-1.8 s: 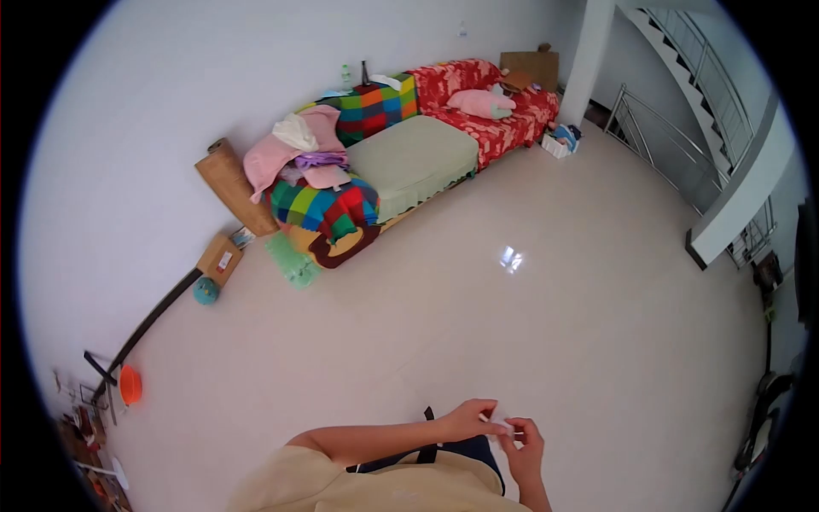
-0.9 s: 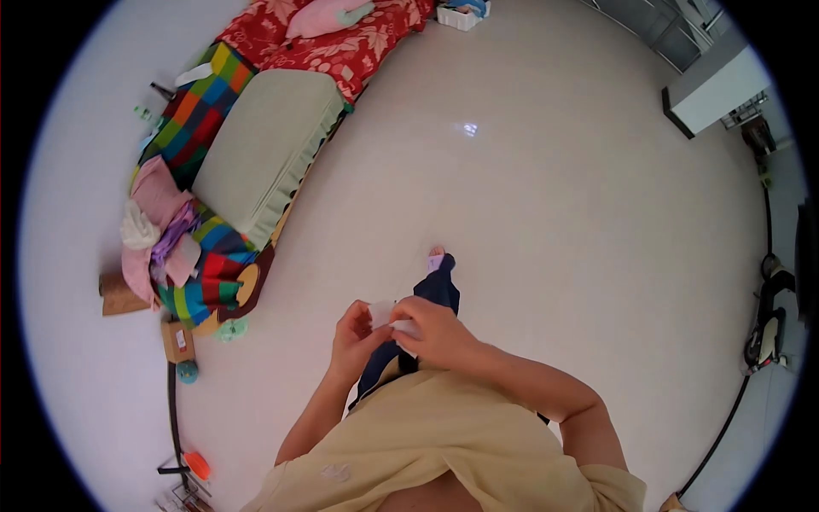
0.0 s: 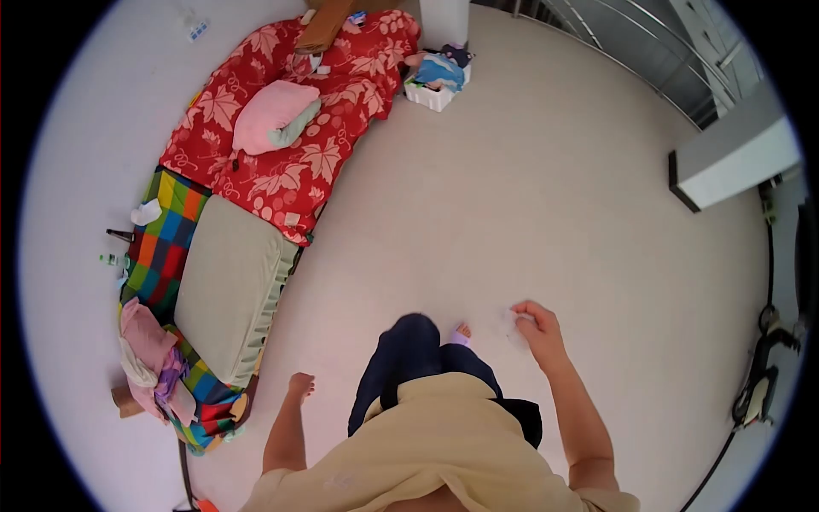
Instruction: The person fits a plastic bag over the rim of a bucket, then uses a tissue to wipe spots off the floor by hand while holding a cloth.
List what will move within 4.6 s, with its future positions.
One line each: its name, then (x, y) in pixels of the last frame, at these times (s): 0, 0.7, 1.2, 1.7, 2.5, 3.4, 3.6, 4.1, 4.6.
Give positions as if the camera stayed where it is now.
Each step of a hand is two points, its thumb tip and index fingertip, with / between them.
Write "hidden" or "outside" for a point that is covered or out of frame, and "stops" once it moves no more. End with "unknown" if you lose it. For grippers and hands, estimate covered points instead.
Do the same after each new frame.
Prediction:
white tissue: (511, 324) (487, 112) (449, 75) (433, 62) (458, 79) (501, 131) (550, 161) (483, 318) (372, 457)
blue and white towel: (440, 72) (440, 72) (440, 72) (440, 72) (442, 85) (472, 171) (546, 235) (500, 339) outside
left hand: (315, 377)/(315, 380) (341, 184)/(344, 189) (407, 252)/(411, 253) (574, 119)/(579, 118) (611, 105)/(616, 107) (576, 223)/(573, 244) (561, 214)/(554, 256) (509, 347)/(499, 341) outside
right hand: (519, 323)/(512, 316) (477, 101)/(486, 107) (472, 66)/(473, 66) (437, 62)/(433, 58) (447, 78)/(446, 77) (490, 142)/(476, 156) (542, 176)/(528, 197) (481, 337)/(469, 358) (363, 467)/(373, 463)

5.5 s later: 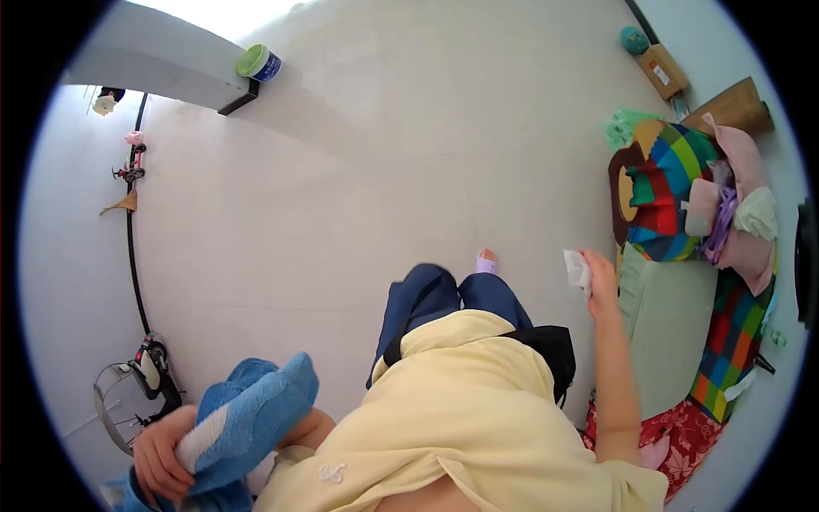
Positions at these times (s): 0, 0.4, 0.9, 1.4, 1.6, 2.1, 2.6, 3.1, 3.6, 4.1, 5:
white tissue: (577, 270) (508, 181) (395, 212) (369, 238) (375, 237) (386, 218) (402, 227) (377, 240) (360, 311) (377, 325) (412, 304)
blue and white towel: (237, 429) (307, 98) (408, 124) (361, 182) (349, 182) (360, 171) (390, 145) (373, 212) (374, 243) (420, 231) (437, 232)
left hand: (149, 484)/(160, 500) (237, 54)/(228, 49) (395, 117)/(396, 123) (347, 176)/(350, 185) (337, 178)/(341, 189) (355, 162)/(363, 172) (399, 149)/(401, 162) (375, 227)/(372, 235) (380, 257)/(377, 266) (437, 238)/(439, 244) (461, 246)/(467, 249)
right hand: (589, 253)/(578, 254) (519, 167)/(511, 172) (407, 209)/(398, 209) (382, 235)/(374, 232) (384, 240)/(379, 235) (382, 227)/(386, 225) (398, 232)/(406, 235) (370, 243)/(375, 244) (361, 309)/(361, 311) (376, 323)/(376, 326) (405, 304)/(410, 309)

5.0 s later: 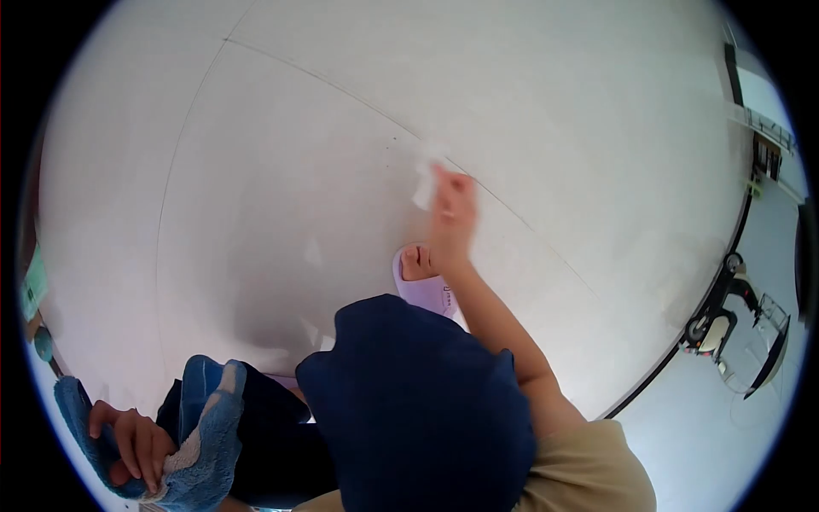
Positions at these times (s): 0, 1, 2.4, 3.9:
white tissue: (427, 182) (596, 268) (606, 210) (433, 93)
blue and white towel: (192, 442) (210, 436) (221, 435) hidden
left hand: (109, 469)/(95, 428) (110, 467)/(94, 420) (114, 463)/(93, 403) unknown
right hand: (446, 197)/(443, 172) (595, 270)/(601, 263) (598, 218)/(604, 209) (403, 103)/(404, 85)

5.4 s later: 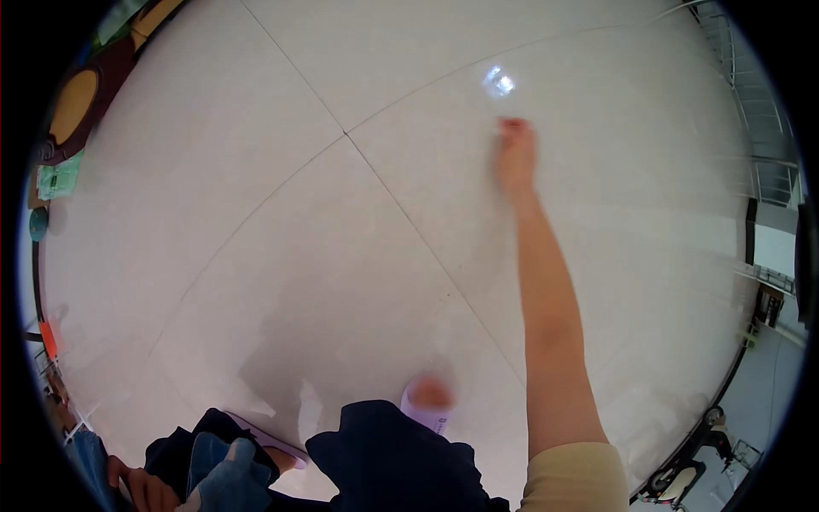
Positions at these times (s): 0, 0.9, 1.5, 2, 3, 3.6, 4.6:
white tissue: hidden (380, 258) (381, 284) (335, 264) (575, 291) (545, 349) (383, 268)
blue and white towel: (220, 477) (215, 474) (217, 489) (212, 480) (220, 488) (237, 496) (238, 506)
right hand: (508, 136)/(506, 132) (395, 264)/(388, 247) (397, 273)/(398, 266) (346, 261)/(348, 254) (565, 290)/(568, 287) (546, 350)/(547, 340) (409, 278)/(397, 266)

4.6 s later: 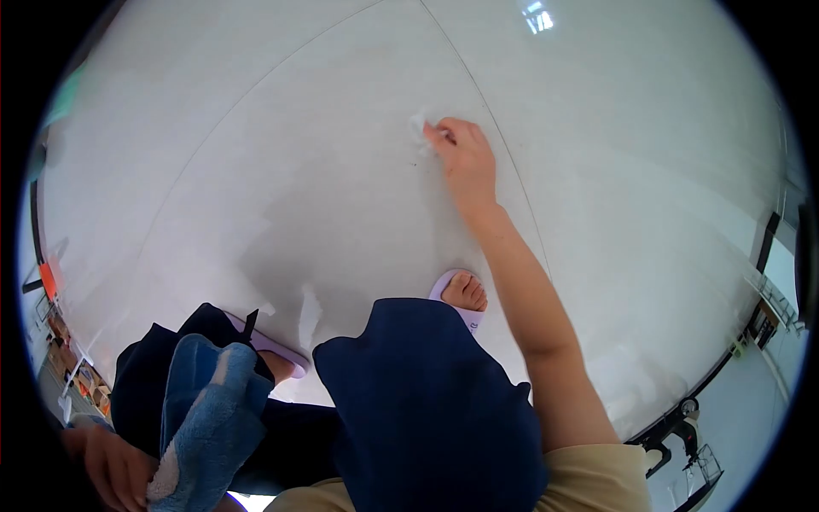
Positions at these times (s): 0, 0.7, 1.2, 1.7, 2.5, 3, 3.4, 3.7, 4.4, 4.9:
white tissue: (421, 132) (366, 217) (398, 125) (461, 74) (482, 225) (497, 232) (440, 210) (407, 236) (571, 230) (455, 219)
blue and white towel: (209, 422) (213, 422) (212, 425) (210, 421) (214, 427) (212, 433) (212, 432) (214, 432) (225, 441) (244, 442)
right hand: (449, 147)/(439, 131) (381, 220)/(376, 216) (415, 133)/(417, 128) (487, 84)/(472, 78) (511, 238)/(500, 222) (497, 266)/(502, 236) (454, 235)/(455, 204) (426, 254)/(419, 231) (569, 233)/(571, 222) (473, 236)/(473, 227)

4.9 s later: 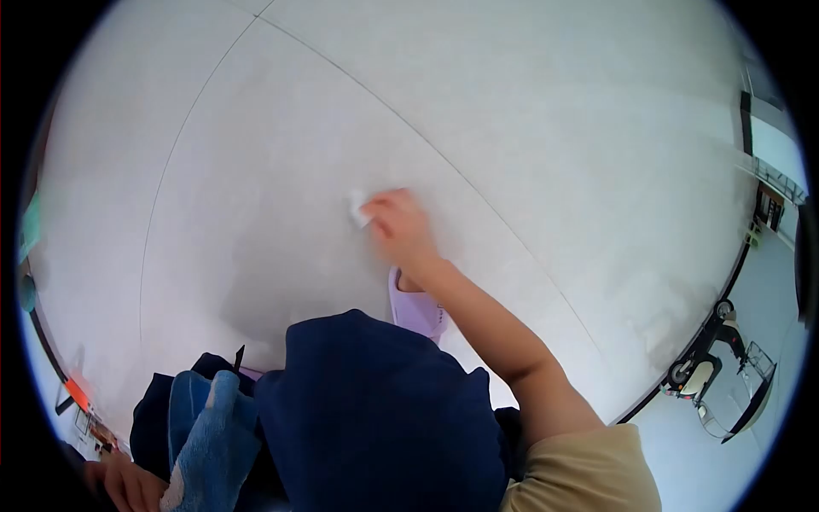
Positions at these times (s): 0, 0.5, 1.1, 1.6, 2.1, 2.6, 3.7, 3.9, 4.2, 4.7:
white tissue: (360, 209) (534, 110) (587, 156) (323, 141) (224, 265) (214, 107) hidden (146, 45) outside (167, 35)
blue and white towel: (209, 438) (209, 434) (207, 436) (209, 441) (176, 455) (187, 440) (82, 388) (82, 375) (81, 340) (88, 320)
right hand: (384, 217)/(378, 209) (540, 121)/(539, 119) (585, 161)/(587, 148) (335, 163)/(335, 143) (241, 258)/(236, 256) (223, 106)/(212, 95) unknown

